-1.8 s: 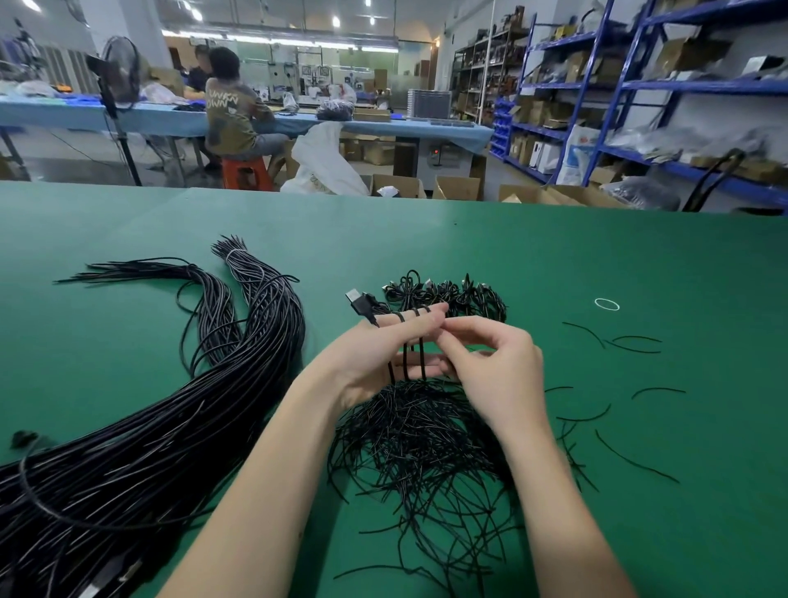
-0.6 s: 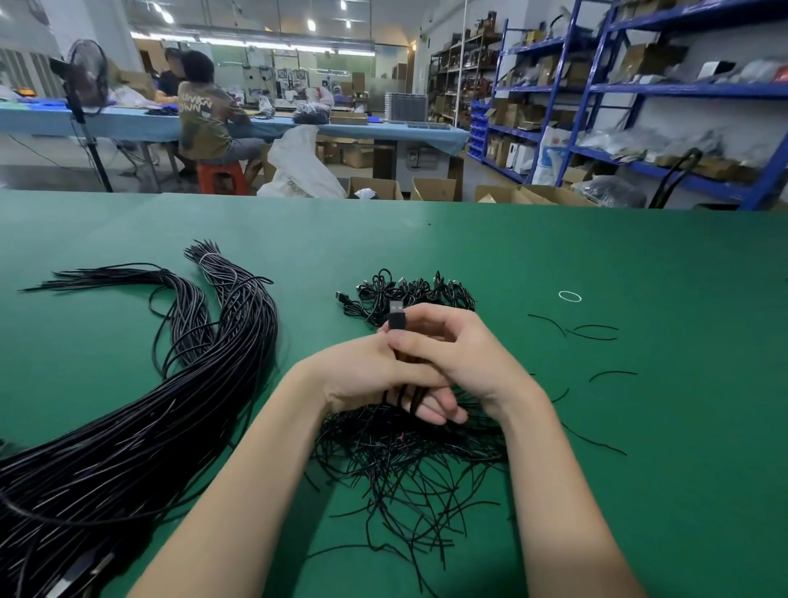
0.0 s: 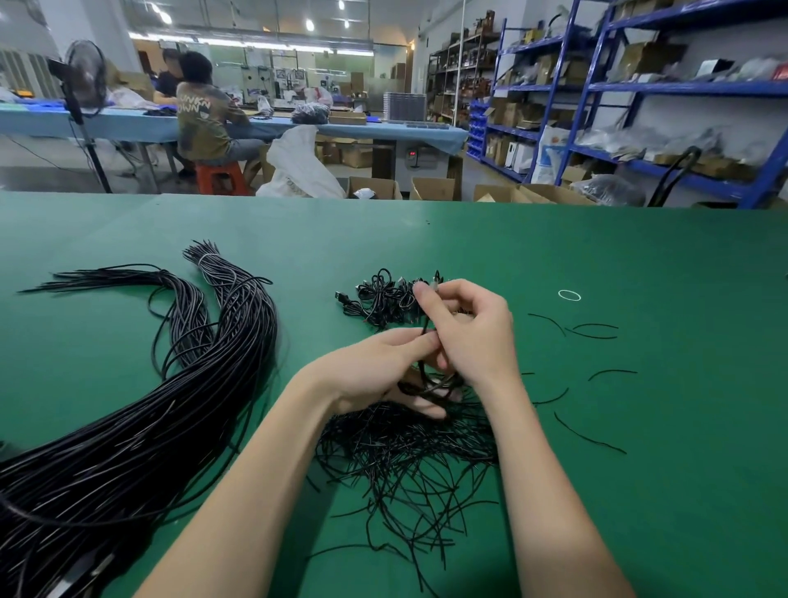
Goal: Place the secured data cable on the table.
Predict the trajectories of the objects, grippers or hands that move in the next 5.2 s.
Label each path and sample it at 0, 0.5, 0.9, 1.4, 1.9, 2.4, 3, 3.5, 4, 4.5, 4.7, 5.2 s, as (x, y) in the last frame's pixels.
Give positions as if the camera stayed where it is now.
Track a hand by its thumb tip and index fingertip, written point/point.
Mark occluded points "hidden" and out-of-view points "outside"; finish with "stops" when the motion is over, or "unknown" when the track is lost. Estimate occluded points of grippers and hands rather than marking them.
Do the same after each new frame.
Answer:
black USB data cable: (431, 374) (438, 381) (425, 356) (418, 347) (423, 350) (424, 342) (398, 322) (386, 319) (397, 314) (407, 312) stops
thin black twist tie: hidden hidden hidden hidden hidden hidden hidden (414, 382) (435, 274) (417, 309) stops
left hand: (450, 332)/(456, 362) (459, 356)/(474, 383) (448, 334)/(449, 357) (426, 333)/(438, 362) (425, 335)/(451, 364) (435, 335)/(429, 339) (411, 316)/(409, 316) (398, 313)/(397, 311) (404, 314)/(401, 314) (414, 313)/(412, 312) (410, 311)/(412, 312) (405, 303)/(412, 307)
right hand: (416, 284)/(428, 308) (461, 269)/(443, 324) (431, 300)/(422, 316) (432, 321)/(415, 317) (431, 320)/(433, 328) (436, 304)/(445, 309) (407, 326)/(409, 338) (408, 386)/(413, 383) (453, 288)/(456, 288) (425, 313)/(417, 308) (421, 319)/(411, 311) (418, 315)/(414, 315)

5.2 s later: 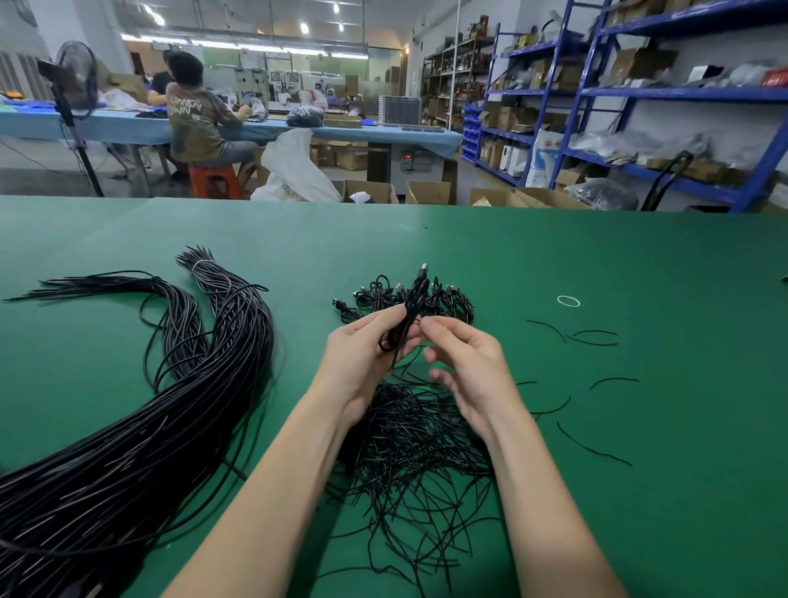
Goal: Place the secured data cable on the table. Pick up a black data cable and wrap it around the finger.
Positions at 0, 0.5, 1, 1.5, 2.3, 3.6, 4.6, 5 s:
black USB data cable: (408, 316) (420, 326) (427, 332) (411, 325) (399, 311) (407, 292) (402, 312) (402, 315)
thin black twist tie: (414, 318) (422, 327) (429, 331) (411, 324) (399, 310) (401, 293) (406, 309) (403, 310)
left hand: (405, 313)/(413, 317) (414, 327)/(429, 324) (417, 340)/(432, 339) (406, 334)/(416, 335) (396, 322)/(392, 308) (399, 308)/(411, 293) (403, 316)/(403, 317) (401, 323)/(412, 322)
right hand: (419, 325)/(415, 324) (422, 336)/(416, 332) (429, 337)/(428, 336) (400, 316)/(402, 315) (401, 312)/(394, 317) (400, 296)/(407, 295) (407, 309)/(407, 307) (403, 314)/(407, 312)

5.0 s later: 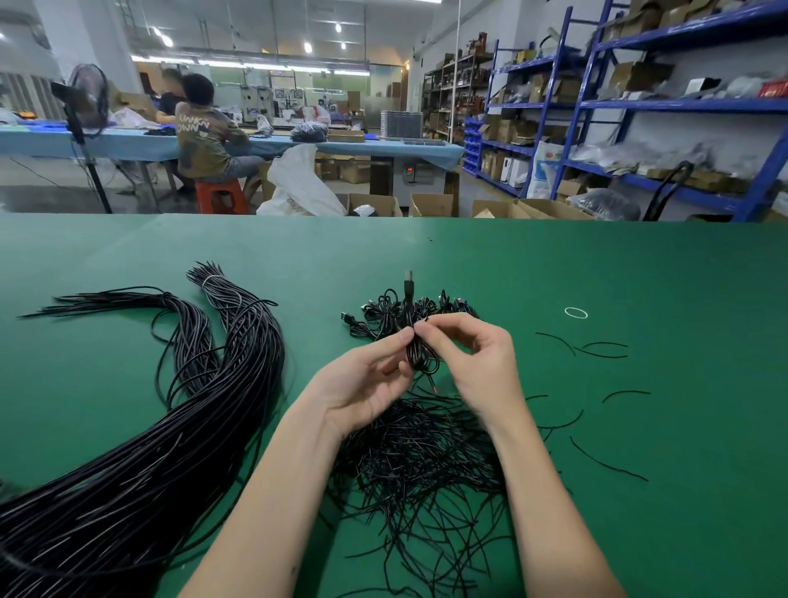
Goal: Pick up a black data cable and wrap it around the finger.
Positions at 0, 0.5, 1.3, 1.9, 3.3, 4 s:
black USB data cable: (414, 330) (415, 327) (417, 339) (419, 346) (412, 355) (411, 349)
thin black twist tie: (415, 325) (418, 321) (415, 334) (418, 345) stops
left hand: (414, 338)/(424, 337) (413, 330)/(421, 329) (420, 342)/(428, 337) (423, 361)/(444, 351) (415, 356)/(430, 356) (410, 355)/(424, 343)
right hand: (415, 329)/(419, 327) (416, 317)/(420, 314) (415, 337)/(416, 334) (418, 344)/(420, 341) (422, 363)/(419, 357) (417, 351)/(420, 349)

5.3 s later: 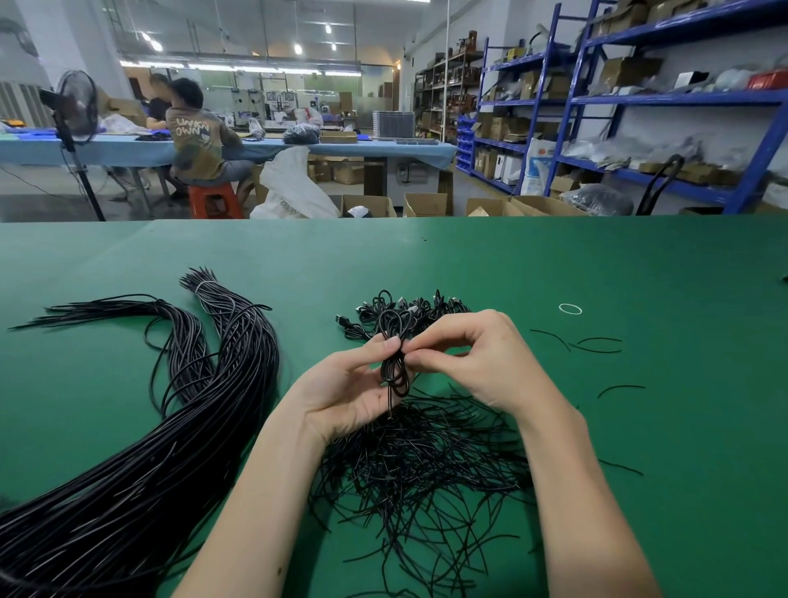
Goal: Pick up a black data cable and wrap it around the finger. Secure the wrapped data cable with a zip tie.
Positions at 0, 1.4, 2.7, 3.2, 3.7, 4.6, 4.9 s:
black USB data cable: (395, 353) (395, 341) (390, 333) (385, 329) (386, 332) (391, 323) (389, 338)
thin black twist tie: (401, 351) (400, 341) (394, 332) (393, 330) (389, 332) (396, 323) (395, 333)
left hand: (408, 353)/(411, 332) (397, 343)/(404, 333) (393, 335)/(404, 331) (393, 331)/(392, 324) (387, 326)/(396, 330) (397, 327)/(404, 321) (396, 331)/(405, 335)
right hand: (406, 357)/(403, 349) (402, 349)/(402, 339) (398, 335)/(397, 332) (390, 341)/(383, 340) (394, 340)/(393, 332) (392, 329)/(388, 328) (404, 350)/(402, 331)

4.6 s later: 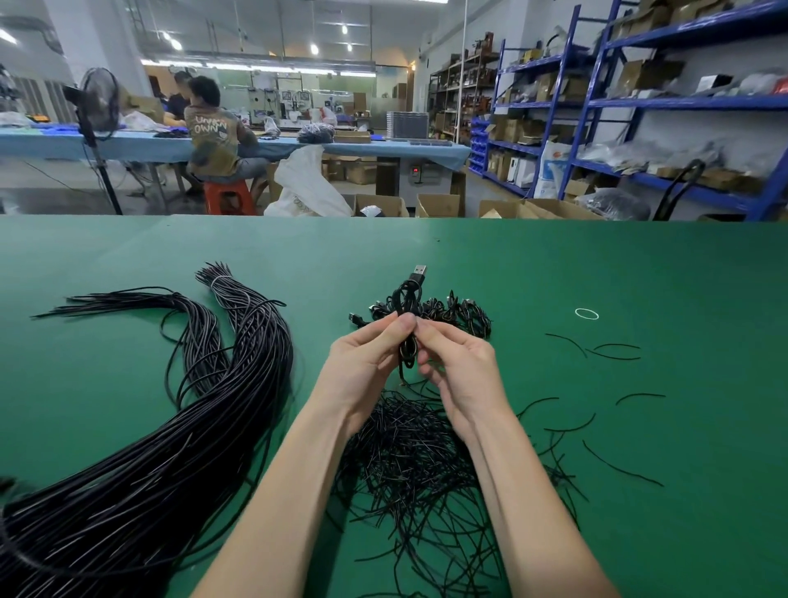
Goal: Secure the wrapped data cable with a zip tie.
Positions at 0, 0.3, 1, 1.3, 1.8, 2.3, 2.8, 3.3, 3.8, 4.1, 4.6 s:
black USB data cable: (408, 322) (405, 336) (403, 338) (407, 338) (409, 344) (400, 326) (394, 337) (386, 342) (382, 335) (382, 333) (389, 333)
thin black twist tie: (412, 322) (411, 332) (409, 333) (412, 336) (413, 342) (402, 325) (396, 337) (385, 341) hidden hidden hidden
left hand: (414, 325)/(420, 319) (413, 329)/(422, 334) (413, 325)/(422, 341) (412, 331)/(421, 338) (421, 333)/(426, 339) (403, 322)/(411, 320) (396, 328)/(406, 328) (385, 334)/(384, 335) (389, 329)/(396, 331) (382, 325)/(391, 326) (390, 325)/(395, 325)
right hand: (408, 328)/(405, 327) (420, 349)/(419, 329) (415, 339)/(416, 331) (416, 342)/(418, 325) (414, 346)/(421, 336) (403, 331)/(409, 326) (405, 337)/(401, 339) (399, 357)/(397, 362) (384, 384)/(385, 394) (389, 392)/(388, 398) (395, 381)/(390, 387)

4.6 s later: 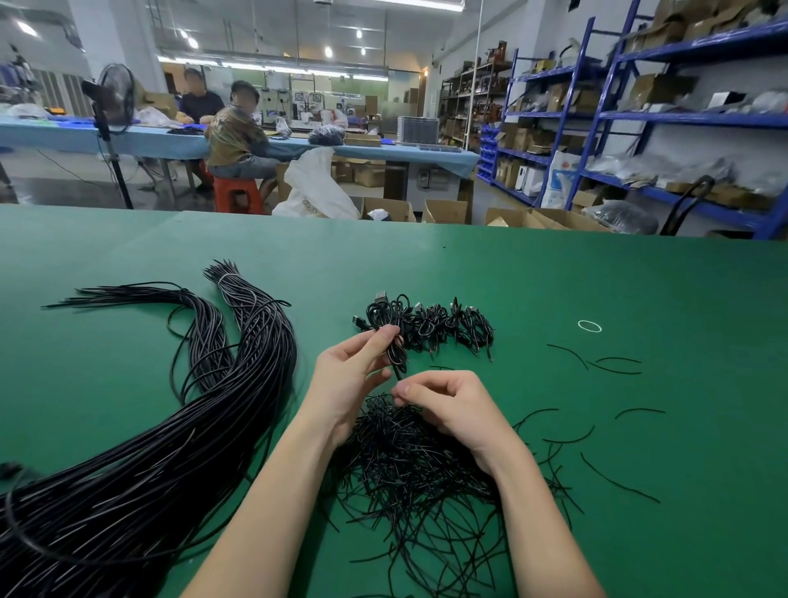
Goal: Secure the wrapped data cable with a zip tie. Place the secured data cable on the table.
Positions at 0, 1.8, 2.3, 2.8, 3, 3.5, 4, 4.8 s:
black USB data cable: (393, 338) (453, 325) (474, 330) stops
black USB data cable: hidden hidden (270, 390) (320, 397) (359, 372) (377, 337) (380, 340) (399, 335)
left hand: (394, 330)/(399, 330) (383, 349)/(396, 354) unknown
right hand: (397, 385)/(392, 391) (442, 328)/(447, 309) (275, 369)/(294, 367) (367, 298)/(359, 296) (446, 277)/(443, 268) (513, 343)/(503, 356) (417, 344)/(460, 355) (393, 368)/(398, 350)

